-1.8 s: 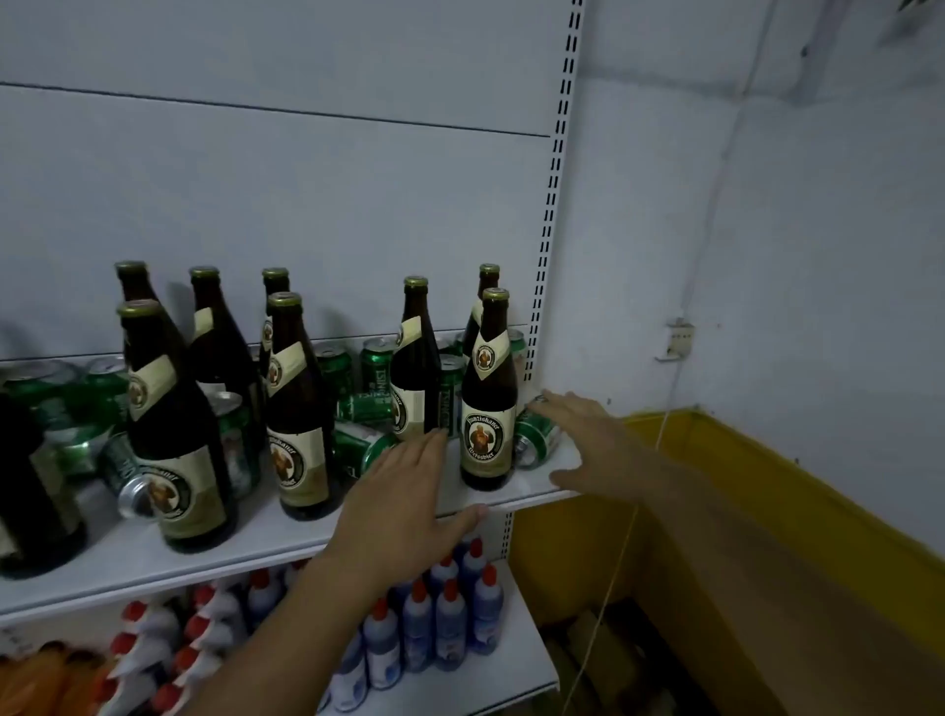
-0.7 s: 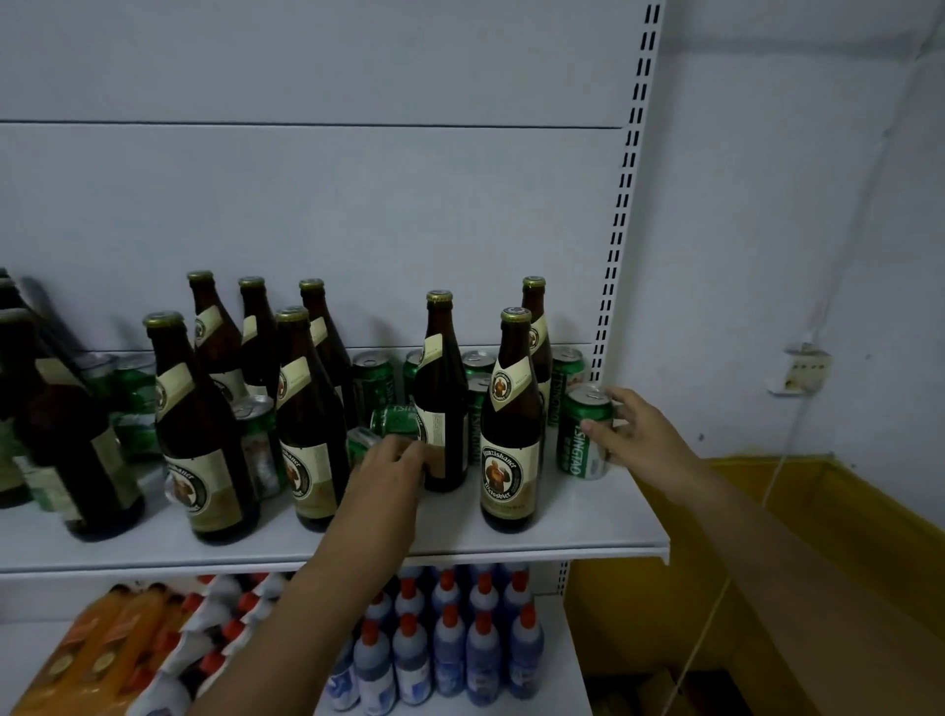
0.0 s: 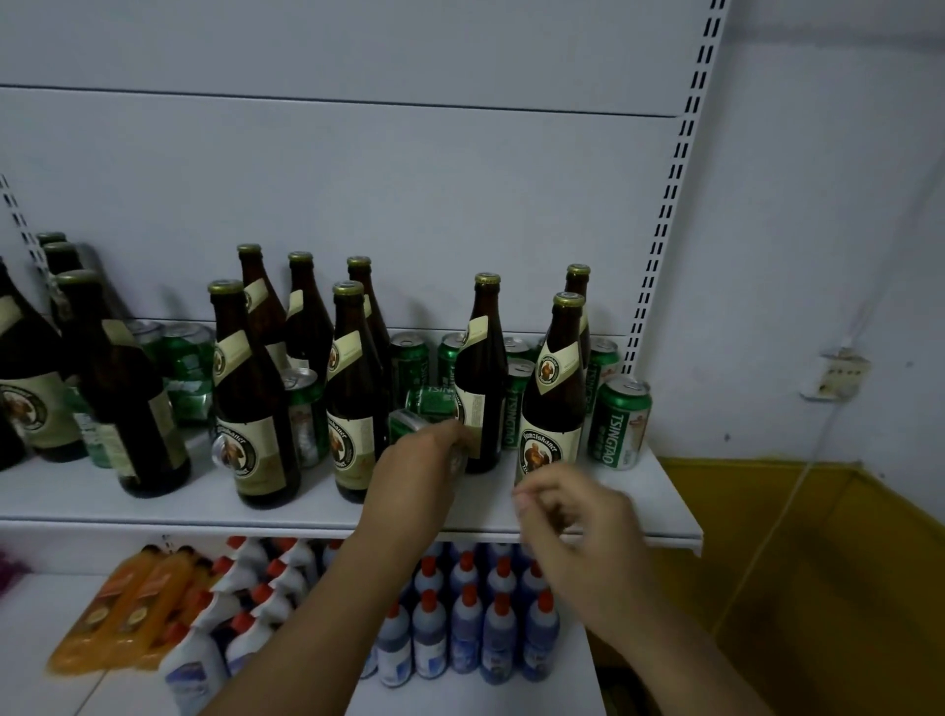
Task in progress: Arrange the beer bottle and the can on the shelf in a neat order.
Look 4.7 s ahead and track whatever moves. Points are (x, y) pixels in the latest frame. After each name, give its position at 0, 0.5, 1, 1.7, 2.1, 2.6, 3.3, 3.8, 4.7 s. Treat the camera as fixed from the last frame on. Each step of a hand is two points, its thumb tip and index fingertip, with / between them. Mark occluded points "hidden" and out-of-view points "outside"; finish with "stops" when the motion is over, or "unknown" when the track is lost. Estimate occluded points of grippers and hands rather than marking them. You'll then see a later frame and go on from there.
green Tsingtao can: (412, 431) (459, 437) (437, 441) (438, 451) stops
green beer can: (433, 402) hidden hidden (425, 386) (415, 378) (402, 369) (423, 373) (423, 373) hidden
left hand: (439, 456)/(469, 435) (439, 409)/(463, 392) (362, 407)/(316, 359) (376, 396)/(327, 334) (372, 399)/(323, 333) (375, 401)/(325, 332) (392, 395)/(342, 326) (273, 417)/(259, 388) (60, 369)/(53, 313)
right hand: (517, 498)/(512, 502) (431, 470)/(459, 418) (423, 447)/(458, 397) (414, 365)/(415, 365) (413, 395)/(411, 375) (414, 388)/(393, 355) (432, 341)/(419, 325) (300, 217)/(286, 210) (198, 324)/(216, 317)

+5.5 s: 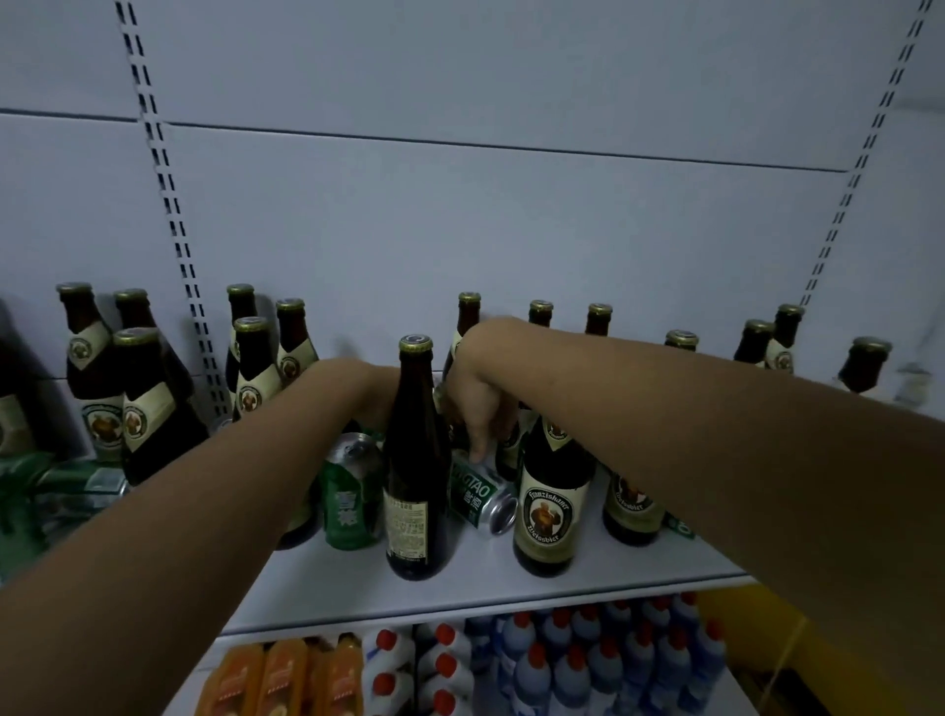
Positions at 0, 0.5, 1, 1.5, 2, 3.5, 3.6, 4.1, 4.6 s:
green Tsingtao can: (481, 496) (486, 499) (490, 502) (470, 478) (475, 485) (479, 464) stops
green beer can: hidden hidden hidden (386, 418) (387, 430) hidden hidden hidden (172, 510)

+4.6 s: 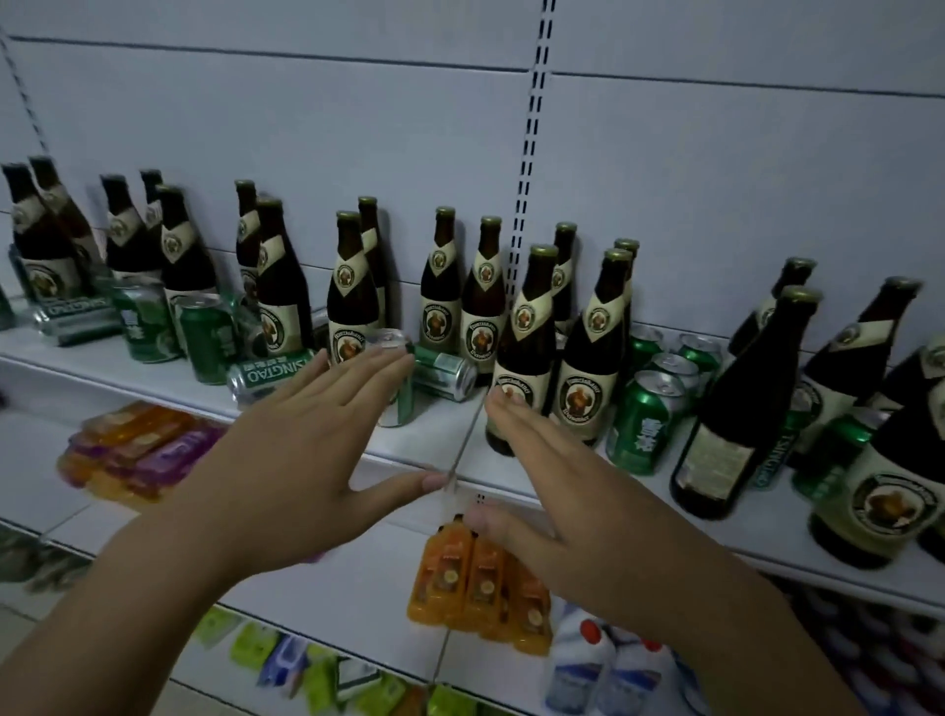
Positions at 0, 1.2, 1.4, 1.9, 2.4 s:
green Tsingtao can: (272, 378) (291, 370) (298, 371) (291, 352) (286, 348)
green Tsingtao can: (440, 372) hidden hidden (424, 341) (444, 351)
left hand: (442, 477)/(420, 340) (294, 400)/(292, 342) (288, 405)/(294, 354) (300, 379)/(292, 318) (296, 375)/(287, 318)
right hand: (469, 505)/(483, 380) (420, 379)/(407, 337) (421, 371)/(403, 339) (429, 379)/(428, 329) (416, 372)/(451, 329)

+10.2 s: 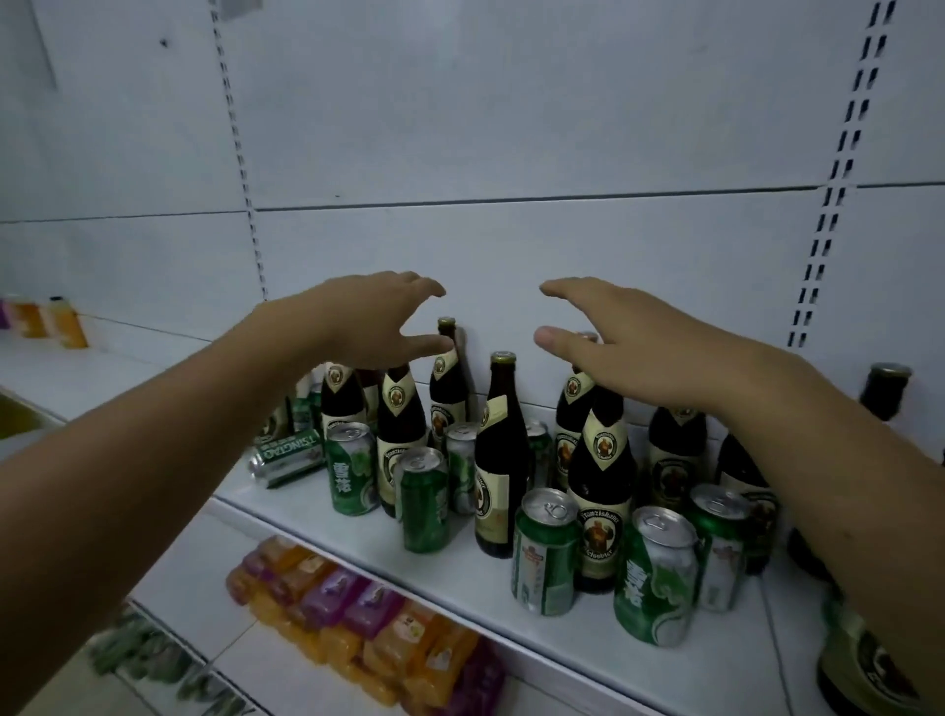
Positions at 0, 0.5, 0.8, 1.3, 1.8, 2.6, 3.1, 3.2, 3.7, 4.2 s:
green Tsingtao can: (286, 458) (286, 458) (286, 458) (286, 458) (286, 458) (298, 466) (309, 474) (310, 474) (312, 473) (320, 478)
left hand: (454, 340)/(445, 285) (246, 458)/(234, 367) (107, 504)/(132, 411) (105, 455)/(145, 396) (196, 360)/(223, 334) (269, 372)/(294, 359) (256, 374)/(284, 364) (255, 373)/(278, 363) (277, 371)/(296, 361) (279, 380)/(286, 381)
right hand: (542, 329)/(541, 279) (338, 469)/(349, 371) (176, 496)/(221, 408) (173, 473)/(227, 418) (230, 431)/(282, 389) (247, 443)/(292, 410) (254, 448)/(297, 415) (253, 449)/(296, 415) (250, 443)/(287, 404) (244, 454)/(292, 422)

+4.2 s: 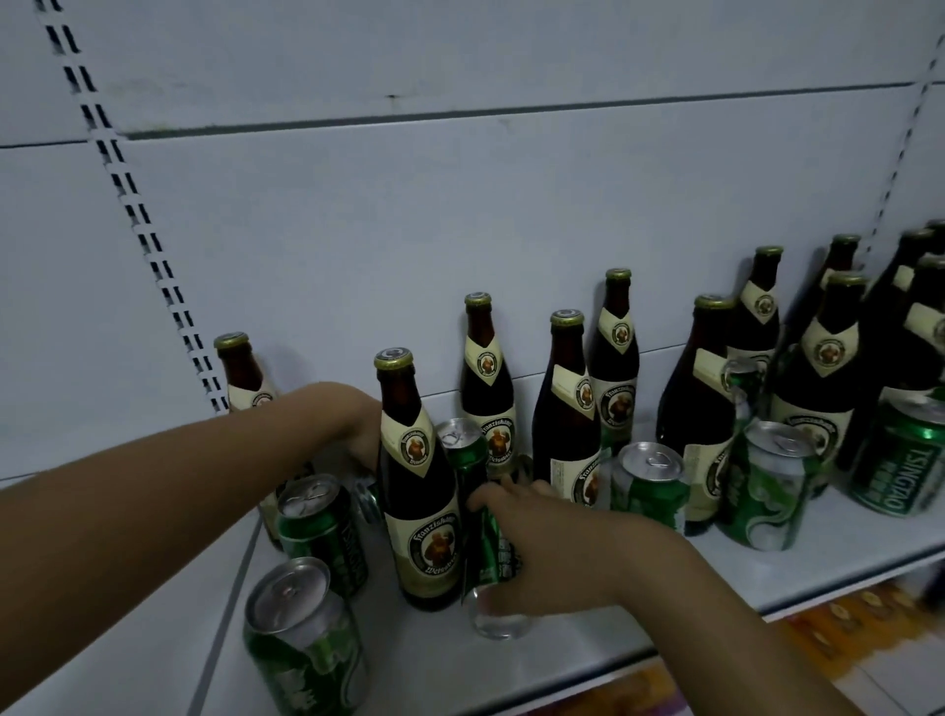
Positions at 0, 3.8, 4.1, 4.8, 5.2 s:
green Tsingtao can: (498, 561) (497, 537) stops

